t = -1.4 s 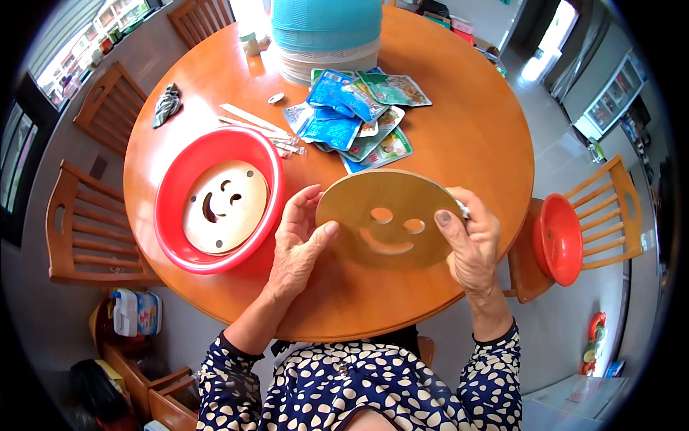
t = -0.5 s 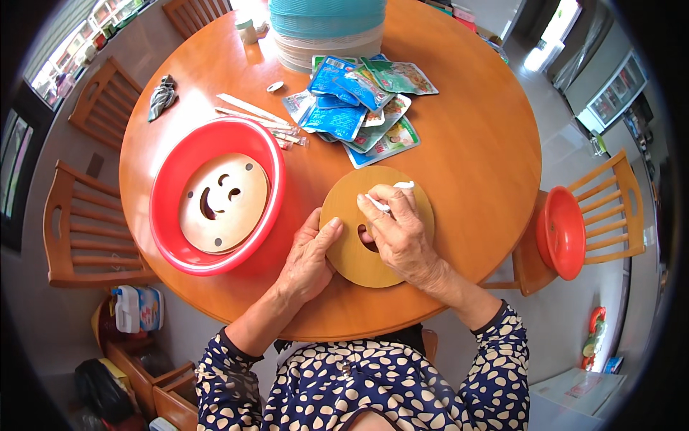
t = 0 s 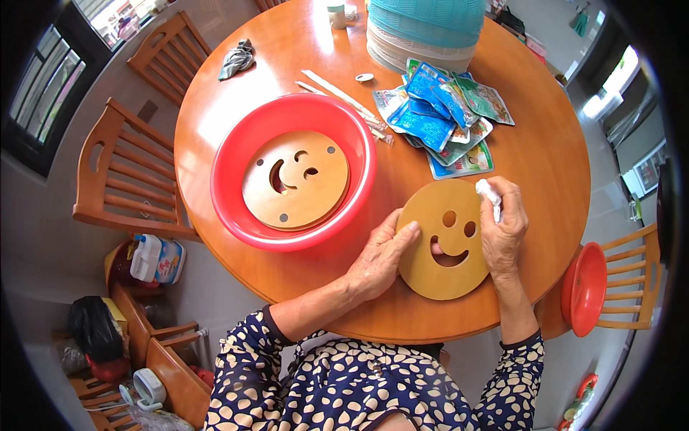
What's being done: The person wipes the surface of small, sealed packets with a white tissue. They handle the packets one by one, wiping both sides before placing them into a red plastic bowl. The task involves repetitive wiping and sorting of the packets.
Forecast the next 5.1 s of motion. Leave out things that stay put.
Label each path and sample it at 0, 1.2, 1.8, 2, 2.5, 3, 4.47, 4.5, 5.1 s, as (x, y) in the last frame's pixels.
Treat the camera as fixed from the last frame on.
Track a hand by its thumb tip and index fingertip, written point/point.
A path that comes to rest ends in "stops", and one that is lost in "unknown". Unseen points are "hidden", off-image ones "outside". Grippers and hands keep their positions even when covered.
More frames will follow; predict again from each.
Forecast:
round wooden smiley-face trivet: (448, 239) (443, 241) (442, 235) (443, 238) (437, 231) (434, 231) (320, 130) (312, 133) (300, 176)
crumpled white tissue: (489, 196) (428, 215) (417, 210) (471, 189) (461, 264) (460, 256) (440, 295) (440, 295) (435, 289)
left hand: (417, 225)/(427, 213) (403, 211)/(422, 209) (399, 210)/(418, 207) (407, 216)/(423, 208) (405, 222)/(413, 207) (398, 217)/(404, 203) (290, 186)/(299, 146) (284, 180)/(295, 143) (309, 214)/(307, 184)
right hand: (488, 198)/(490, 182) (427, 226)/(432, 191) (432, 220)/(428, 210) (477, 194)/(475, 182) (473, 265)/(466, 258) (467, 267)/(469, 260) (455, 297)/(443, 290) (454, 297)/(442, 289) (448, 290)/(435, 284)

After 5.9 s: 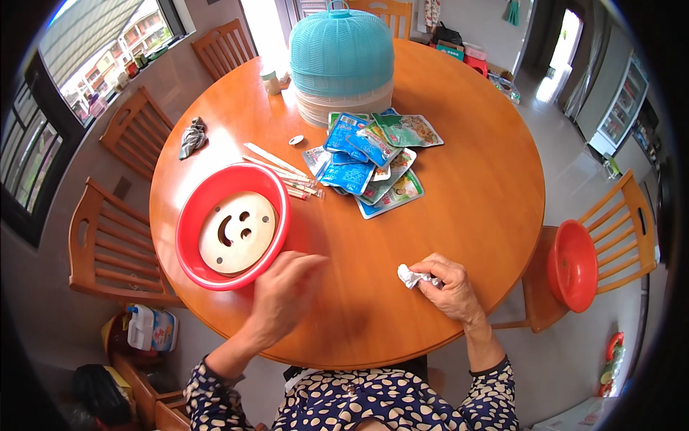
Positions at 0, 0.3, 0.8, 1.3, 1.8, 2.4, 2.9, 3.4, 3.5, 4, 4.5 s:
crumpled white tissue: (411, 277) (411, 283) (445, 254) (383, 268) (346, 279) (418, 237) (389, 285) (358, 264) (363, 284) (358, 262) (391, 288)
blue and green sealed food packet: (346, 176) (345, 175) (371, 250) (376, 275) (385, 275) (386, 275) (377, 273) (378, 282) stops
left hand: (322, 276)/(322, 262) (351, 184)/(355, 197) (353, 273)/(354, 289) (361, 298)/(355, 318) (364, 297)/(358, 316) (371, 302)/(348, 301) (347, 273)/(342, 288) stops
right hand: (421, 282)/(413, 272) (422, 288)/(413, 278) (448, 262)/(449, 245) (396, 274)/(386, 262) (361, 279)/(350, 271) (431, 241)/(422, 230) (401, 286)/(390, 286) (372, 263)/(357, 260) (377, 279)/(364, 281) (372, 261)/(364, 255) (404, 289)/(394, 287)

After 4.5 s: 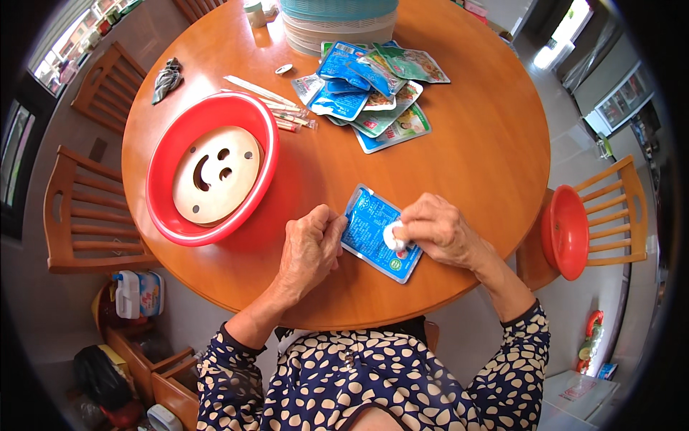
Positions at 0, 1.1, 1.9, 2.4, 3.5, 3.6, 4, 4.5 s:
crumpled white tissue: (394, 236) (377, 248) (380, 202) (346, 226) (381, 241) (401, 227) (421, 207) (372, 203)
blue and green sealed food packet: (380, 234) (376, 240) (375, 239) (377, 241) (374, 279) (373, 278) (350, 241) (352, 249)
left hand: (347, 218)/(340, 232) (346, 205)/(343, 195) (369, 296)/(380, 272) (377, 306)/(381, 277) (358, 326)/(368, 308) (353, 322)/(359, 310) (310, 239)/(320, 236) (333, 249)/(330, 237)
right hand: (409, 237)/(399, 235) (394, 250)/(379, 246) (395, 200)/(383, 191) (362, 227)/(349, 220) (396, 250)/(386, 238) (415, 233)/(403, 221) (432, 215)/(423, 200) (387, 214)/(372, 199)

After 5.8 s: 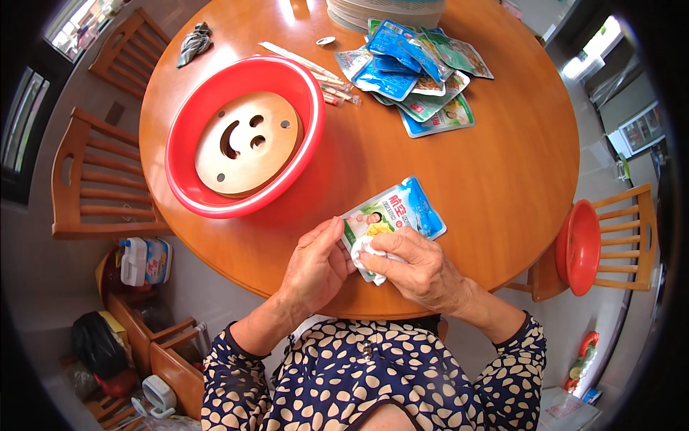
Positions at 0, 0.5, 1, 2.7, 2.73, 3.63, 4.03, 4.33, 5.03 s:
crumpled white tissue: (367, 259) (405, 211) (383, 281) (428, 230) (429, 230) (416, 244) (392, 261) (389, 264) (402, 191)
left hand: (334, 218)/(362, 218) (337, 217)/(359, 214) (334, 218)/(357, 214) (357, 229)/(363, 214) (357, 229)/(363, 214) (357, 230)/(363, 213) (358, 231)/(364, 211) stops
right hand: (381, 270)/(367, 255) (413, 221)/(400, 209) (395, 295)/(383, 289) (434, 236)/(424, 230) (437, 238)/(426, 232) (416, 258)/(412, 246) (401, 280)/(394, 268) (398, 279)/(393, 267) (409, 203)/(407, 193)

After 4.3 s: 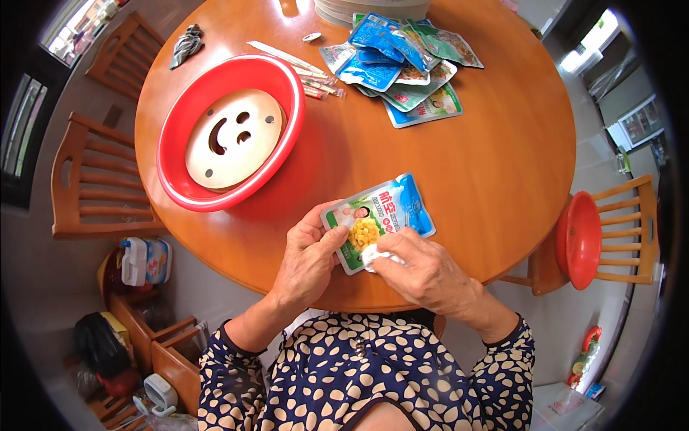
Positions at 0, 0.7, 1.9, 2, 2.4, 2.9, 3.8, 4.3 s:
crumpled white tissue: (376, 256) (388, 182) (417, 220) (402, 240) (396, 194) (365, 217) (412, 187) (405, 212)
blue and green sealed food packet: (378, 223) (374, 225) (380, 222) (383, 228) (386, 231) (385, 232) (388, 231) (392, 229)
left hand: (347, 224)/(352, 204) (348, 223)/(354, 204) (378, 283)/(395, 262) (374, 292)/(391, 271) (377, 295)/(389, 273) (378, 297)/(388, 272) (380, 268)/(382, 237) (380, 231)/(364, 180)
right hand: (385, 271)/(380, 259) (396, 194)/(393, 185) (424, 232)/(421, 222) (412, 249)/(407, 240) (405, 203)/(400, 194) (375, 228)/(370, 221) (419, 199)/(416, 189) (413, 218)/(412, 206)

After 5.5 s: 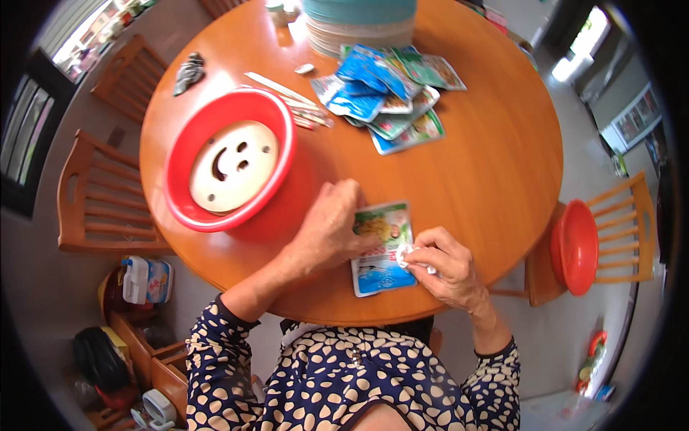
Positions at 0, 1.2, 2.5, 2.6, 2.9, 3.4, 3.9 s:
crumpled white tissue: (407, 256) (425, 236) (435, 93) (435, 94) (425, 126) (401, 197) (393, 184)
blue and green sealed food packet: (383, 249) (240, 162) (235, 166) stops
blue and green sealed food packet: (392, 78) (392, 78) (399, 78) (399, 79) (391, 137) (375, 207) (375, 206)
left hand: (374, 236)/(359, 209) (234, 163)/(206, 130) (298, 248)/(289, 224) (318, 254)/(312, 235) (354, 207)/(353, 206) (356, 217)/(349, 214) (356, 219)/(349, 204)
right hand: (414, 267)/(413, 261) (425, 245)/(421, 236) (409, 111)/(418, 114) (412, 110)/(418, 116) (409, 189)/(416, 197) (402, 194)/(409, 181) (401, 195)/(394, 173)

